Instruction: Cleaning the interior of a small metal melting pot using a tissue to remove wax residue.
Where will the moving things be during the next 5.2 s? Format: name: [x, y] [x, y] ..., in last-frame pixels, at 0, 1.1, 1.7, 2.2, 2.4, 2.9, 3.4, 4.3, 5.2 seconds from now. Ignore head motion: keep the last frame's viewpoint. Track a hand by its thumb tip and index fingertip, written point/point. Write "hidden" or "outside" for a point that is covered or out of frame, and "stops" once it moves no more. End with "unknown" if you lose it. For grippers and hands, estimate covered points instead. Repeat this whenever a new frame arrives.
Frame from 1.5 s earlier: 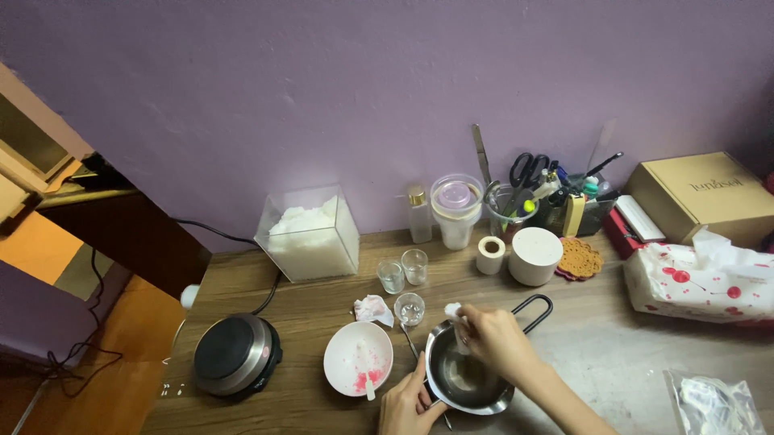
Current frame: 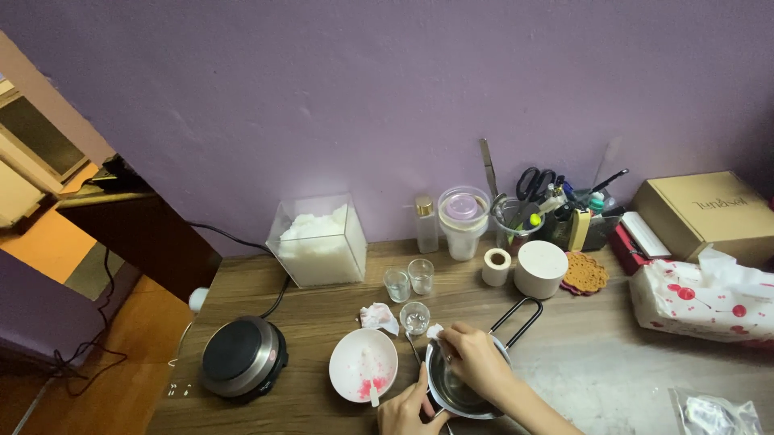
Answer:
small steel melting pot with black handle: [466, 375] [459, 362] [458, 366] [459, 369] [460, 369] [466, 371] [462, 386] [420, 393] [228, 336]
white wiping tissue: [437, 334] [442, 397] [440, 357] [456, 369] [458, 380] [456, 386] [519, 343] hidden hidden
left hand: [452, 411]/[427, 362] [445, 405]/[417, 358] [447, 403]/[418, 355] [447, 405]/[418, 359] [449, 406]/[417, 360] [460, 407]/[423, 357] [439, 421]/[420, 367] [372, 428]/[358, 385] [220, 423]/[217, 413]
right hand: [447, 345]/[441, 341] [466, 396]/[442, 401] [450, 359]/[449, 358] [471, 363]/[475, 366] [474, 379]/[469, 379] [452, 387]/[453, 386] [532, 341]/[518, 333] [506, 382]/[504, 348] [296, 343]/[312, 319]

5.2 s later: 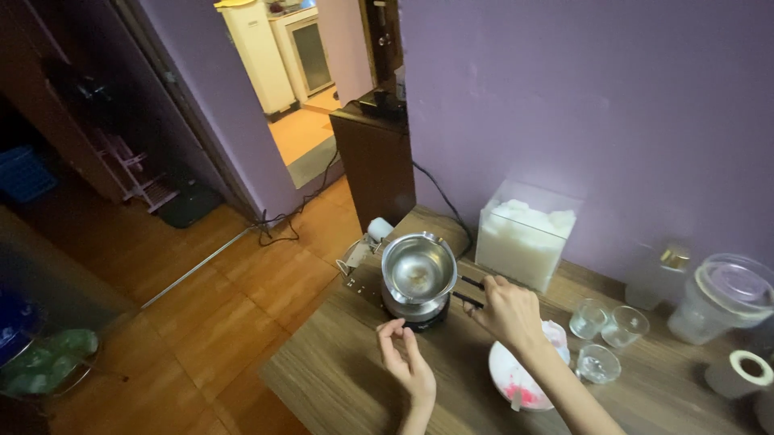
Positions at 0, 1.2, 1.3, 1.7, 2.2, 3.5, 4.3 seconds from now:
white wiping tissue: hidden [470, 335] [467, 340] [462, 348] [458, 347] [455, 351] [447, 361]
left hand: [403, 331]/[403, 322] [404, 333]/[408, 332] [404, 332]/[408, 332] [405, 332]/[408, 332] [407, 332]/[411, 332] [394, 327]/[387, 313] [406, 326]/[389, 305]
right hand: [468, 307]/[493, 297] [451, 316]/[473, 307] [446, 320]/[469, 310] [432, 331]/[460, 317] [429, 335]/[467, 327] [428, 333]/[459, 329] [422, 335]/[457, 338]

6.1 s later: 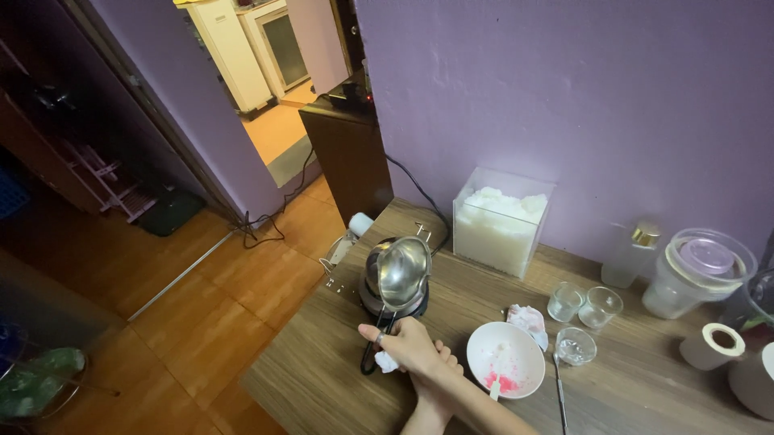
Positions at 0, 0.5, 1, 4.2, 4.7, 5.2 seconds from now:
white wiping tissue: [386, 360] [386, 359] [394, 365] [396, 352] [396, 339] [389, 334]
right hand: [360, 327]/[383, 356] [361, 325]/[384, 357] [365, 331]/[395, 361] [366, 310]/[380, 347] [373, 295]/[383, 334] [374, 285]/[375, 327]

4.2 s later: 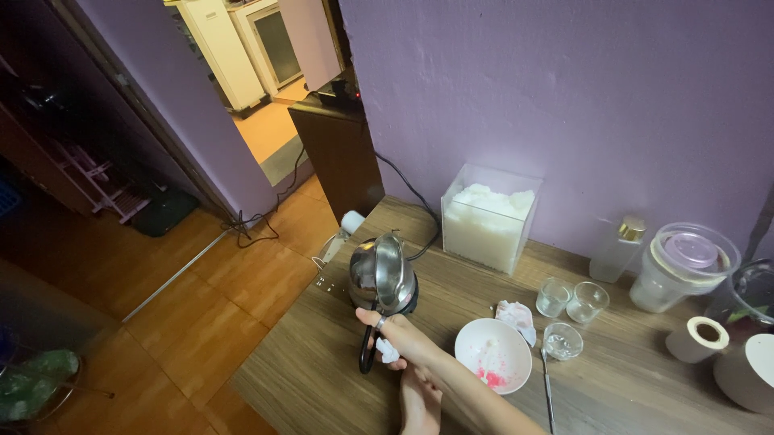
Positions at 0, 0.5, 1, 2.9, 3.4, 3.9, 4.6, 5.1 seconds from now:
white wiping tissue: [387, 350] [387, 338] [380, 333] hidden hidden hidden hidden hidden
right hand: [357, 309]/[371, 346] [363, 293]/[374, 333] [364, 284]/[366, 325] unknown

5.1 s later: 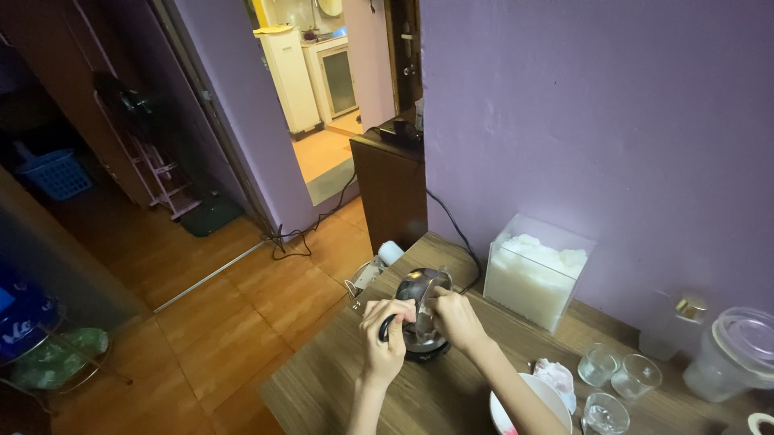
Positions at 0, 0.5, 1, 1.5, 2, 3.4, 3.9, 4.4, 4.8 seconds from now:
small steel melting pot with black handle: [422, 298] [425, 299] [425, 303] [418, 299] [424, 303] [420, 300] [419, 304] [413, 316] [435, 311]
white wiping tissue: hidden [425, 327] [424, 334] [480, 327] [484, 397] outside outside outside [455, 410]
left hand: [399, 312]/[413, 323] [397, 310]/[411, 322] [394, 311]/[409, 321] [348, 300]/[368, 305] [349, 292]/[372, 293] [362, 229]/[376, 242] [351, 247]/[362, 261] [363, 358]/[365, 342] [432, 396]/[421, 371]
right hand: [440, 315]/[439, 318] [430, 323]/[420, 322] [436, 332]/[413, 327] [481, 331]/[466, 327] [490, 382]/[496, 398] outside outside [451, 432]/[427, 412] [430, 395]/[420, 383]

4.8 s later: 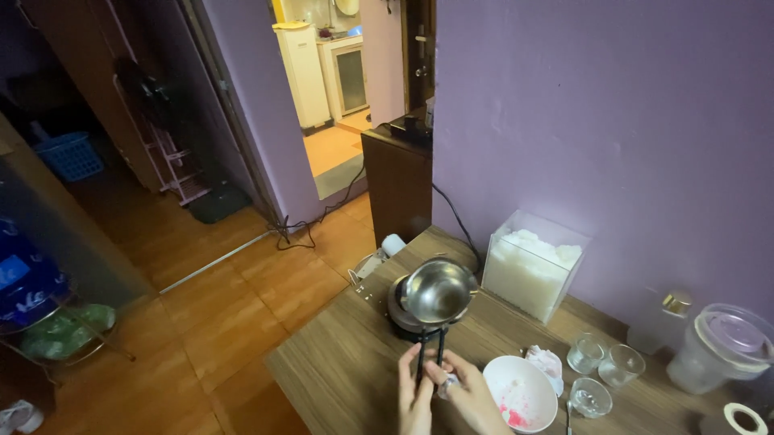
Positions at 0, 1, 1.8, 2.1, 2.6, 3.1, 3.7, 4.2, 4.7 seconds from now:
small steel melting pot with black handle: [437, 292] [420, 290] [416, 287] [417, 287] [419, 285] [415, 288] stops
left hand: [429, 369]/[420, 347] [455, 347]/[471, 346] [445, 340]/[460, 333] [444, 339]/[461, 333] [454, 340]/[475, 334] [466, 340]/[476, 336] [475, 334]/[484, 346] [471, 330]/[473, 351] [463, 334]/[457, 350]
right hand: [428, 366]/[419, 357] [465, 349]/[473, 352] [460, 345]/[463, 342] [460, 344]/[465, 347] [469, 345]/[472, 341] [482, 348]/[476, 333] [485, 341]/[469, 302] [472, 358]/[458, 303] [465, 329]/[469, 324]

